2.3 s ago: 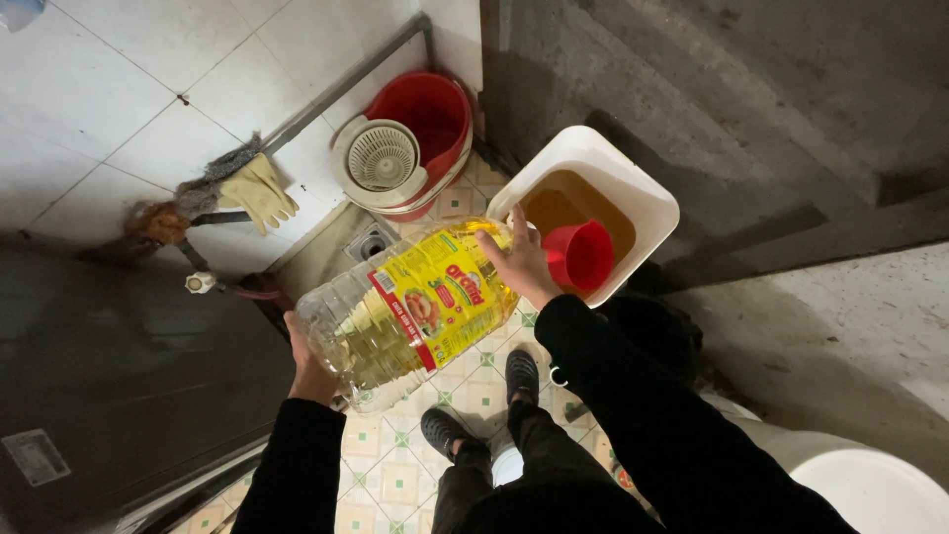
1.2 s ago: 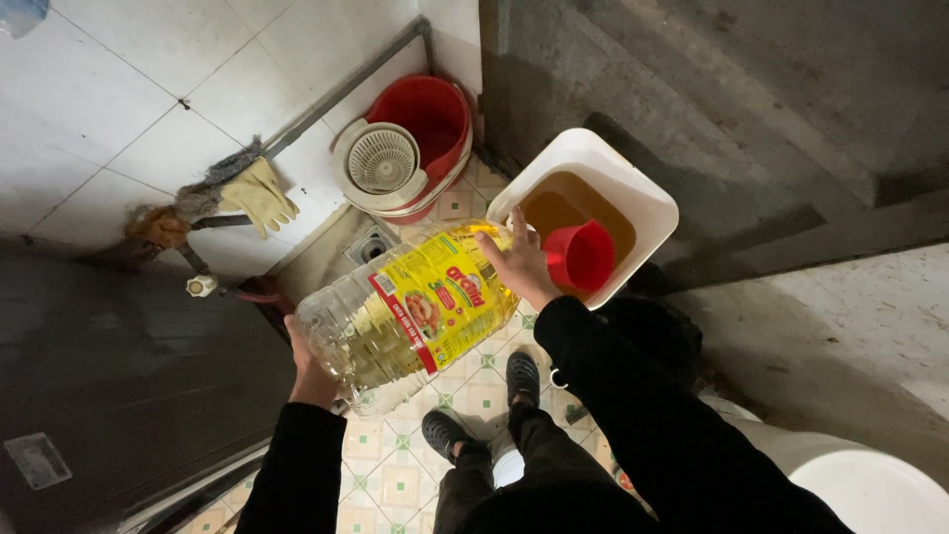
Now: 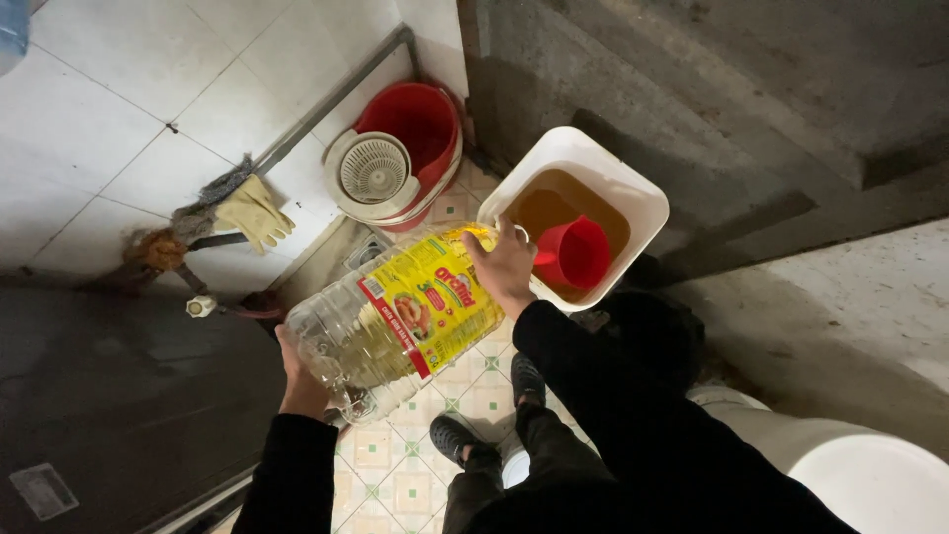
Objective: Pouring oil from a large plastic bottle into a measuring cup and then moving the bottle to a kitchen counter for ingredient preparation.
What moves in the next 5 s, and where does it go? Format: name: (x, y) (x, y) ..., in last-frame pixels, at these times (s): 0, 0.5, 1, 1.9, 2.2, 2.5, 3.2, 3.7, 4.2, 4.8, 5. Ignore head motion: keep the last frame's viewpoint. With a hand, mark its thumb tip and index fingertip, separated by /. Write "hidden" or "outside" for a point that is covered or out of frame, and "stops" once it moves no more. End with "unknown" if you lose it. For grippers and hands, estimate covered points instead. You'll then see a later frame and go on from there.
large clear oil bottle with yellow label: (397, 316) (397, 314) (397, 318) (397, 312) (395, 314) (397, 314) (395, 312) (392, 311) (388, 309) (384, 302) (383, 303)
right hand: (460, 239)/(498, 219) (459, 233)/(498, 217) (457, 233)/(495, 215) (461, 224)/(479, 223) (462, 222)/(479, 223) (463, 222)/(478, 223) (462, 221)/(477, 221) (466, 221)/(476, 226) (468, 217)/(473, 227) (468, 217)/(473, 228) (472, 226)/(473, 228)

